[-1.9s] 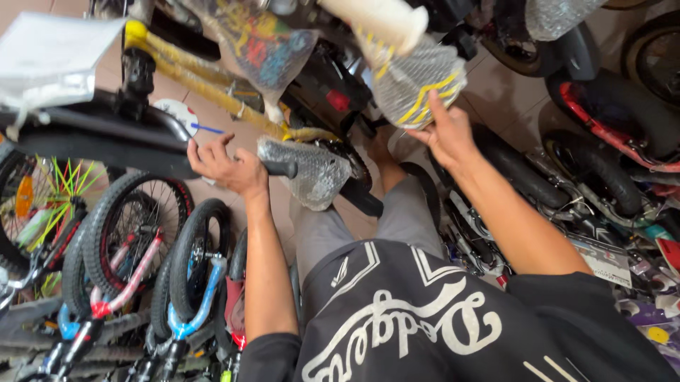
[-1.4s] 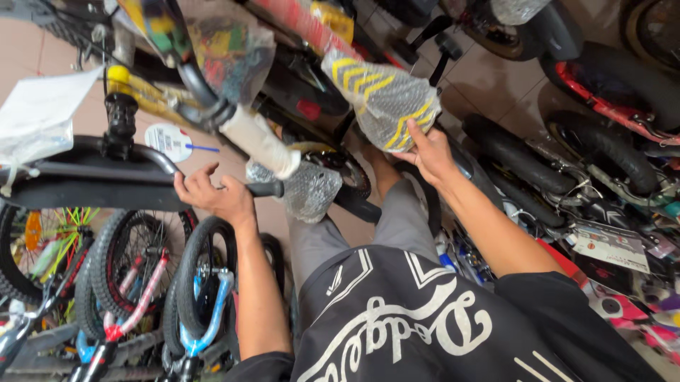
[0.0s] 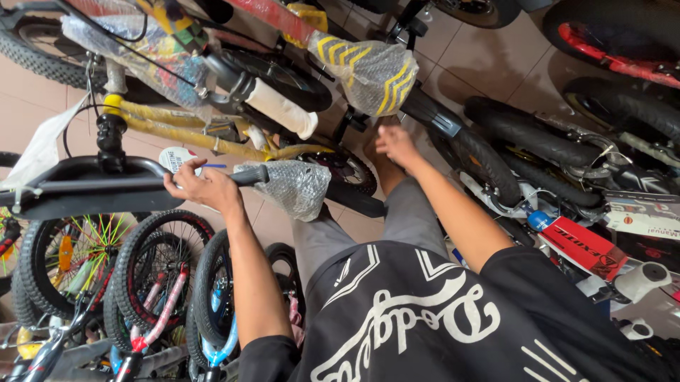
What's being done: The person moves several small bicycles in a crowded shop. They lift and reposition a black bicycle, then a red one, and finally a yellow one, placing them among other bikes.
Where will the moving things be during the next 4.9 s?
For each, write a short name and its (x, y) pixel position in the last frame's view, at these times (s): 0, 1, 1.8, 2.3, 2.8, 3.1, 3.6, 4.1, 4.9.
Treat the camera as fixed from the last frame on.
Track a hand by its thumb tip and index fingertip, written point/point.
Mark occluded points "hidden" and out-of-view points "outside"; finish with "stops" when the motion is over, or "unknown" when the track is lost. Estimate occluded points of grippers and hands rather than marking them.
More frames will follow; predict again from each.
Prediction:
yellow bicycle with bubble-wrapped seat: (197, 136) (192, 145) (194, 148) (211, 170) (252, 164) (245, 161) (247, 161) (249, 158) (263, 159)
small red bicycle with multicolored seat: (122, 48) (122, 48) (122, 48) (122, 48) (122, 48) (122, 48) (122, 48) (122, 48) (141, 14)
left hand: (202, 170)/(199, 158) (228, 191)/(200, 165) (55, 206)/(48, 186) (51, 222)/(58, 190) (135, 223)/(131, 184) (124, 230)/(121, 193) (147, 235)/(139, 200) (165, 180)/(138, 143) (175, 70)/(179, 71)
right hand: (373, 121)/(373, 125) (331, 197)/(335, 200) (288, 183)/(299, 182) (291, 211)/(305, 213) (341, 187)/(347, 192) (334, 180)/(343, 185) (345, 178)/(353, 185) (340, 176)/(347, 183) (342, 180)/(347, 190)

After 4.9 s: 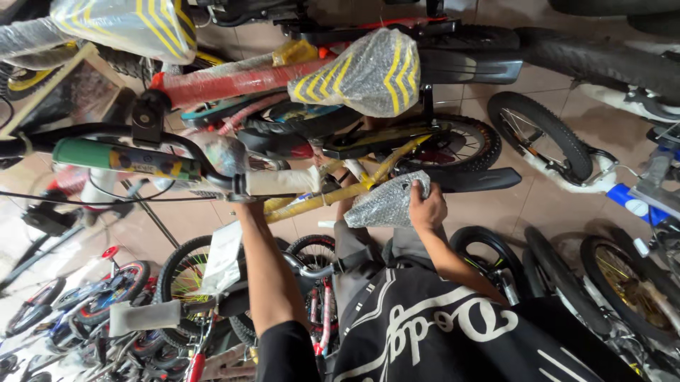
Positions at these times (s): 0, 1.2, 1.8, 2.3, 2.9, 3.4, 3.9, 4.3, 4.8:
yellow bicycle with bubble-wrapped seat: (324, 198) (264, 183) (264, 183) (264, 183) (264, 183) (209, 266) (219, 272) (235, 266) (248, 257)
small red bicycle with multicolored seat: (175, 159) (174, 182) (169, 185) (174, 182) (162, 180) (147, 195) (159, 178) (169, 164) (170, 162)
left hand: (232, 161)/(238, 155) (242, 184)/(261, 175) (271, 178)/(264, 175) (255, 176)/(265, 181) (184, 231)/(166, 225) (128, 306)/(105, 302) (3, 270)/(9, 268) outside (16, 271)/outside
right hand: (413, 177)/(425, 182) outside unknown

